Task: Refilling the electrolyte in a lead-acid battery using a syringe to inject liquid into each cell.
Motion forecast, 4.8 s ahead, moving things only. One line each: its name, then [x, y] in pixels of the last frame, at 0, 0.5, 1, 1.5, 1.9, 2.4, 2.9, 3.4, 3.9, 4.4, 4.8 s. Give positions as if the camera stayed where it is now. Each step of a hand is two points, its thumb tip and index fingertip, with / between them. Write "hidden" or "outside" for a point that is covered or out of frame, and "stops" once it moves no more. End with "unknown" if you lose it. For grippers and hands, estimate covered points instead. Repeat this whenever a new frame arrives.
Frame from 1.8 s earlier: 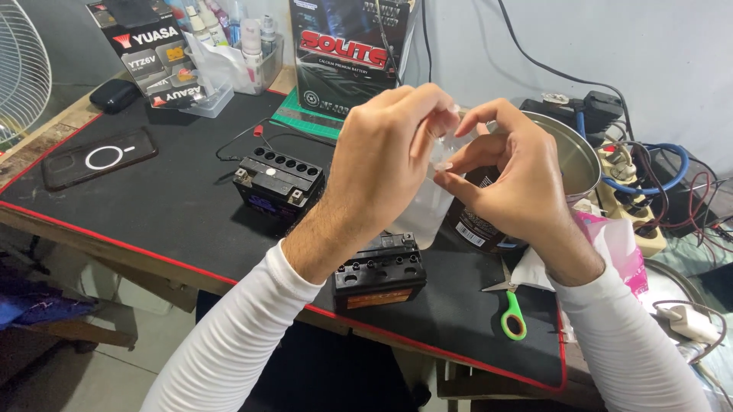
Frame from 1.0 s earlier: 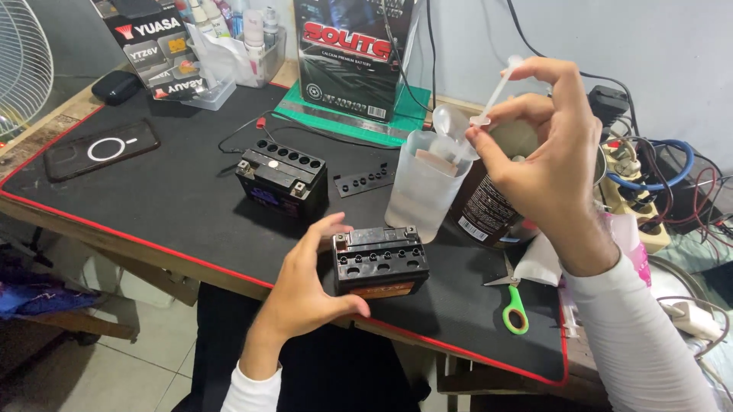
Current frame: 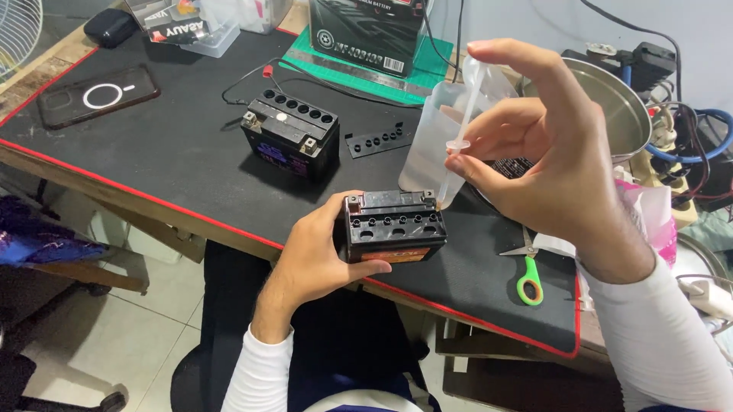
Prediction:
clear plastic syringe: [457, 147] [448, 152] [452, 155] [455, 156] [456, 159] [456, 161] [456, 164] [455, 168] [473, 145] [476, 97] [465, 110]
left hand: [393, 271]/[369, 200] [392, 270]/[369, 200] [393, 269]/[368, 200] [393, 269]/[370, 201] [392, 270]/[370, 201] [391, 269]/[369, 201] [392, 270]/[369, 201] [392, 269]/[369, 200] [371, 261]/[353, 171] [460, 94]/[455, 63] [468, 111]/[466, 105]
right hand: [442, 160]/[474, 55] [437, 165]/[456, 71] [440, 167]/[468, 91] [445, 166]/[470, 112] [444, 168]/[477, 131] [444, 169]/[475, 144] [444, 171]/[477, 163] [445, 166]/[458, 156] [477, 139]/[483, 114] [478, 86]/[509, 53] [461, 118]/[488, 81]

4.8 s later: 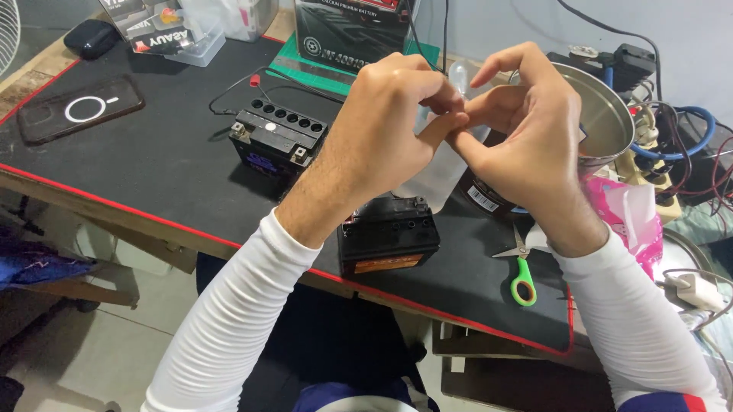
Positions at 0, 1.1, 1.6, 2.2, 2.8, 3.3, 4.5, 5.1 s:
clear plastic syringe: [455, 118] [460, 118] [469, 102] [462, 111] [472, 103] [466, 108] [471, 101] [479, 102]
left hand: [458, 119]/[455, 113] [472, 70]/[462, 84] [474, 56]/[460, 75] [459, 85]/[455, 99] [482, 60]/[474, 80] [481, 62]/[468, 87] [469, 81]/[472, 86] [471, 80]/[477, 84]
right hand: [452, 126]/[476, 90] [442, 132]/[490, 105] [447, 129]/[493, 101] [447, 130]/[490, 106] [453, 133]/[493, 107] [455, 130]/[497, 107] [462, 128]/[499, 81] [466, 130]/[504, 88]

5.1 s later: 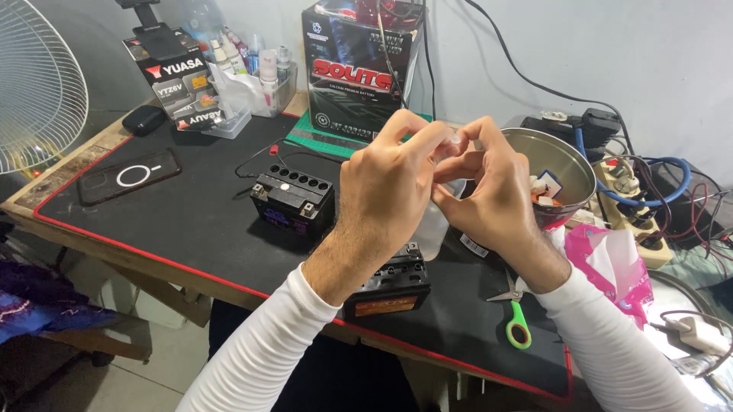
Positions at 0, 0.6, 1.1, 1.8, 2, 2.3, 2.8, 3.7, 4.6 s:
clear plastic syringe: [443, 166] [435, 169] [434, 169] [432, 169] [447, 154] [461, 144] [485, 155] [443, 216] [430, 222]
left hand: [435, 150]/[440, 153] [441, 141]/[441, 148] [441, 137]/[436, 147] [433, 169]/[416, 167] [371, 209]/[370, 217] [334, 271]/[340, 239] [385, 315]/[359, 261] stops
right hand: [437, 187]/[461, 155] [434, 184]/[463, 160] [434, 183]/[465, 158] [432, 173]/[462, 153] [438, 157]/[478, 134] [453, 148]/[497, 119] [480, 150]/[590, 60] [436, 213]/[498, 149] [423, 221]/[467, 170]

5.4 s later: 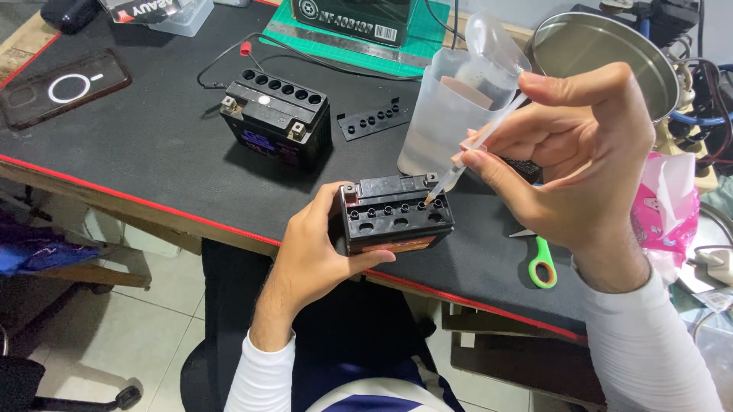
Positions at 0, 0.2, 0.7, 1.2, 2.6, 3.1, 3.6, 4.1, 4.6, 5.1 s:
clear plastic syringe: [473, 148] [472, 148] [470, 149] [469, 152] [460, 160] [466, 147] [469, 143] [471, 146] [486, 132] [472, 144]
left hand: [395, 258]/[360, 190] [395, 258]/[362, 190] [394, 258]/[360, 191] [394, 259]/[360, 191] [394, 259]/[360, 191] [461, 150]/[451, 130] [482, 128]/[470, 132] [481, 124]/[473, 127] [501, 131]/[484, 131] [501, 137]/[484, 153]
right hand: [462, 152]/[531, 96] [462, 154]/[524, 103] [463, 151]/[514, 115] [461, 152]/[503, 127] [461, 143]/[481, 136] [459, 146]/[497, 105] [466, 137]/[524, 112] [459, 140]/[517, 117] [473, 151]/[537, 116] [467, 154]/[535, 117]

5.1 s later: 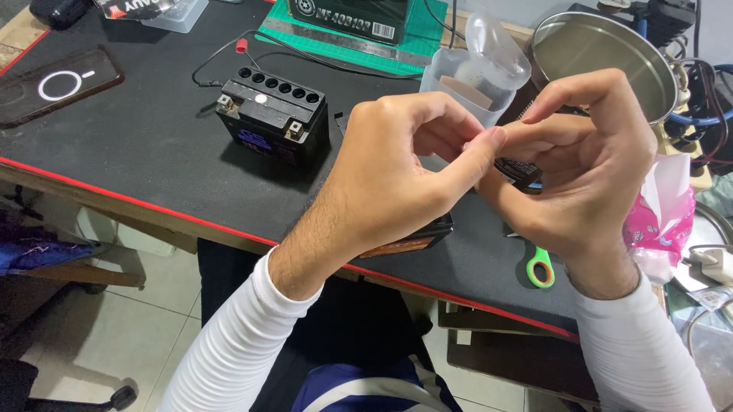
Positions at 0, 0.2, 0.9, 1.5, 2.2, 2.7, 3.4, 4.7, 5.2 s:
clear plastic syringe: [473, 145] [472, 147] [471, 148] [474, 143] [592, 27] [491, 50] [474, 67] [495, 67] [503, 67]
left hand: [503, 139]/[486, 155] [499, 141]/[487, 153] [493, 149]/[487, 153] [498, 147]/[483, 142] [617, 32]/[618, 26] [493, 55]/[472, 52] [445, 65]/[451, 65] [473, 52]/[485, 43] [474, 63]/[488, 63]
right hand: [468, 155]/[537, 118] [468, 156]/[536, 120] [465, 152]/[535, 121] [474, 151]/[539, 119] [574, 32]/[692, 21] [487, 65]/[518, 23] [464, 67]/[512, 37] [490, 81]/[534, 43] [482, 90]/[529, 45]

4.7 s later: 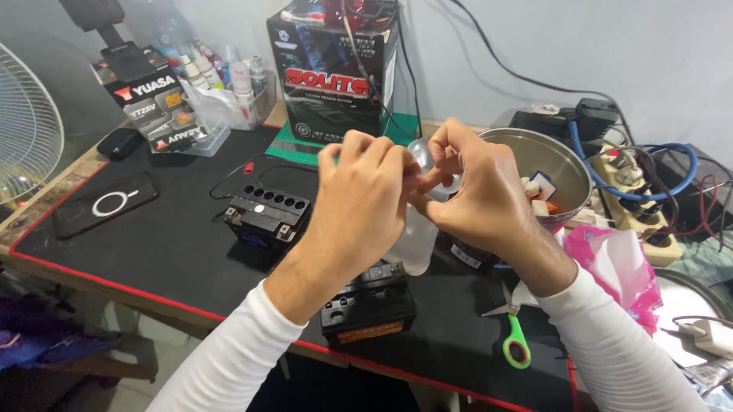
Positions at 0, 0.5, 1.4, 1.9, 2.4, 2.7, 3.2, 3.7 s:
clear plastic syringe: [419, 187] [423, 187] [421, 185] [433, 177] [420, 174] [419, 176] [415, 180] [419, 172]
left hand: [401, 177]/[408, 171] [400, 187]/[407, 188] [429, 162]/[419, 166] [434, 175]/[422, 169] [417, 156]/[423, 152] [411, 160]/[428, 149] [409, 158]/[418, 161] [412, 154]/[426, 157]
right hand: [420, 194]/[442, 170] [416, 201]/[438, 172] [413, 196]/[439, 172] [411, 195]/[434, 166] [422, 183]/[446, 147] [419, 186]/[444, 148] [416, 192]/[441, 153] [416, 196]/[438, 160]

